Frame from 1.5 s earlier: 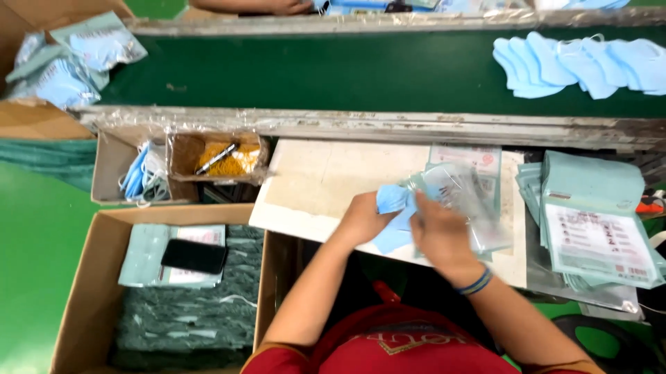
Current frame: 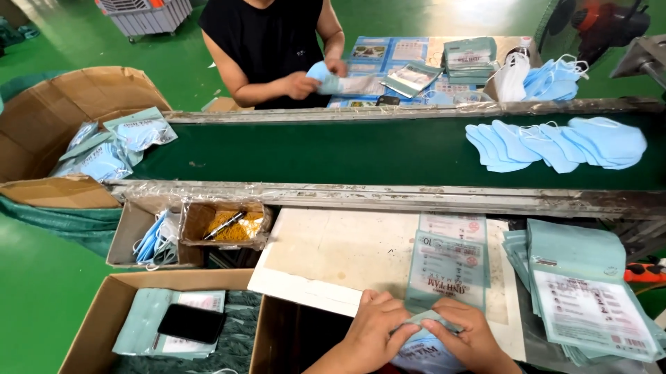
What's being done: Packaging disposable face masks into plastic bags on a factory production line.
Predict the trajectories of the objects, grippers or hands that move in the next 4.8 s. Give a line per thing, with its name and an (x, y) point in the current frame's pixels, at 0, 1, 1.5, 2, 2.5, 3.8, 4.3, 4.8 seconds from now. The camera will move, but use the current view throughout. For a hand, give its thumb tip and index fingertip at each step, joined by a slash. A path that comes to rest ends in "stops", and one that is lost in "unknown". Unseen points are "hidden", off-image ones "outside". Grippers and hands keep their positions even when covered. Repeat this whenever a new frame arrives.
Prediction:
bunch of blue face masks: (425, 351) (205, 135) hidden hidden hidden hidden hidden hidden
printed plastic mask bag: (427, 343) (195, 145) hidden hidden hidden hidden hidden hidden
bunch of blue face masks: (515, 145) (515, 145) (520, 146) (430, 152) (439, 163) (384, 305) (382, 303) (419, 355)
left hand: (416, 331)/(409, 325) (198, 207)/(210, 209) (342, 274)/(337, 262) (413, 163)/(385, 158) (430, 178)/(404, 140) (373, 307)/(371, 277) (370, 322)/(365, 299) (406, 358)/(417, 322)
right hand: (428, 325)/(430, 323) (485, 292)/(477, 285) (535, 165)/(557, 158) (440, 171)/(458, 161) (450, 177)/(450, 161) (388, 305)/(385, 288) (410, 326)/(403, 296) (432, 314)/(435, 310)

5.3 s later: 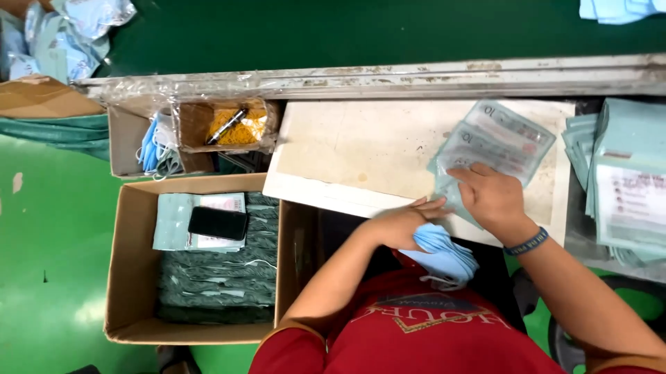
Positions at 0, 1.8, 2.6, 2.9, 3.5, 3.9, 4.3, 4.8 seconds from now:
bunch of blue face masks: (443, 256) hidden (415, 210) outside hidden hidden hidden hidden
printed plastic mask bag: (479, 171) hidden (423, 195) outside hidden hidden hidden hidden
bunch of blue face masks: hidden hidden hidden outside outside (480, 6) outside (417, 138)

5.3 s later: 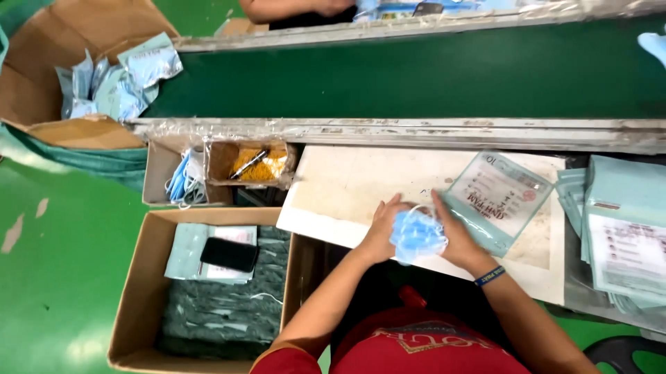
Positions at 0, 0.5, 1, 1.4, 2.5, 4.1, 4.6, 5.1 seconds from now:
bunch of blue face masks: (417, 235) (434, 251) (431, 236) (417, 246) (429, 240) hidden (267, 113) hidden
printed plastic mask bag: (495, 201) (495, 201) (495, 201) (497, 196) (463, 219) hidden (272, 122) hidden
left hand: (415, 244)/(412, 210) (423, 257)/(421, 226) (404, 284)/(407, 213) (406, 249)/(410, 235) (425, 236)/(429, 223) (425, 250)/(428, 236) (274, 181)/(278, 167) (359, 219)/(357, 209)
right hand: (419, 242)/(433, 194) (430, 255)/(431, 232) (440, 250)/(422, 238) (483, 241)/(484, 235) (457, 223)/(454, 208) unknown

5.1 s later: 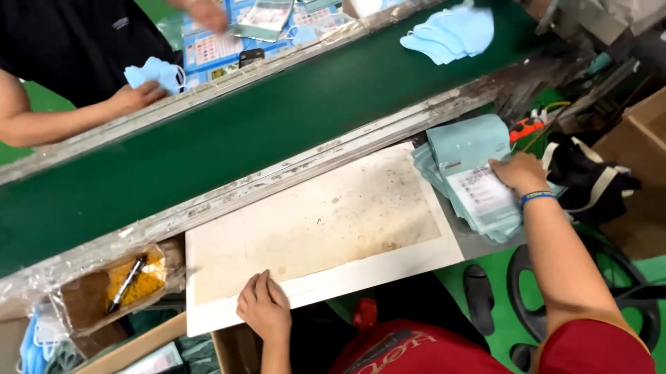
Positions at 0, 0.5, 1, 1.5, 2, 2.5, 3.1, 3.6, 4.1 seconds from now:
stack of printed plastic bags: (479, 175) (409, 214) (336, 238) (333, 249) (366, 216) (377, 210) (368, 210) stops
bunch of blue face masks: (447, 35) (447, 35) (447, 35) (447, 35) (447, 35) (447, 35) (348, 76) (307, 102) (298, 138)
left hand: (271, 283)/(266, 274) (348, 263)/(329, 240) (310, 294)/(329, 274) (319, 260)/(317, 250) (94, 332)/(78, 331) (229, 293)/(215, 282) (269, 261)/(257, 249) (287, 105)/(256, 117) (298, 168)/(274, 141)
right hand: (489, 161)/(522, 144) (422, 194)/(433, 184) (376, 208)/(357, 215) (347, 259)/(344, 251) (390, 223)/(385, 211) (398, 193)/(405, 168) (348, 100)/(368, 90) (303, 133)/(312, 114) (313, 150)/(308, 126)

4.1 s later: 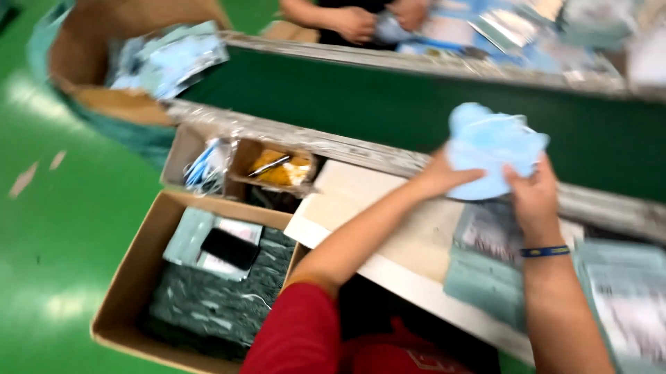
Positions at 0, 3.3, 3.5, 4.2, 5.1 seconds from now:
bunch of blue face masks: (493, 151) (418, 255) (432, 285) (489, 327) (476, 267)
printed plastic mask bag: hidden hidden hidden (522, 236) (563, 267)
right hand: (511, 171)/(523, 147) (399, 280)/(392, 263) (418, 315)/(408, 296) (508, 275)/(511, 272) (517, 254)/(508, 240)

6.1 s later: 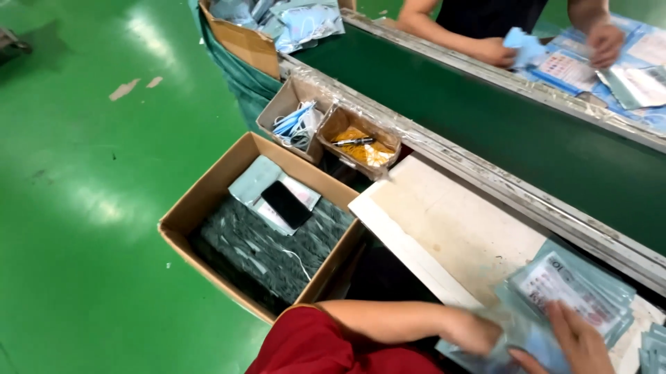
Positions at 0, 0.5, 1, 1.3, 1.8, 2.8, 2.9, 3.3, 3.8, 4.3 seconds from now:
bunch of blue face masks: (515, 348) (510, 364) (508, 344) (414, 77) (400, 51) hidden hidden hidden hidden hidden
printed plastic mask bag: (510, 343) (516, 357) (511, 337) (406, 89) (340, 19) stops
bunch of blue face masks: hidden hidden hidden outside outside outside (650, 184) (624, 181) (586, 218) (451, 225)
left hand: (500, 355)/(510, 353) (526, 350)/(534, 322) (492, 289)/(489, 287) (410, 156)/(412, 147) (441, 237)/(442, 226) (443, 235)/(443, 226) (464, 225)/(464, 211) (602, 166)/(557, 152) (553, 229)/(563, 194) (436, 259)/(441, 210)
right hand: (512, 348)/(528, 330) (542, 352)/(545, 338) (582, 351)/(577, 340) (627, 373)/(621, 357) (545, 360)/(541, 345) outside (622, 211)/(650, 213) (612, 201)/(629, 198) (576, 245)/(582, 215) (440, 254)/(449, 225)

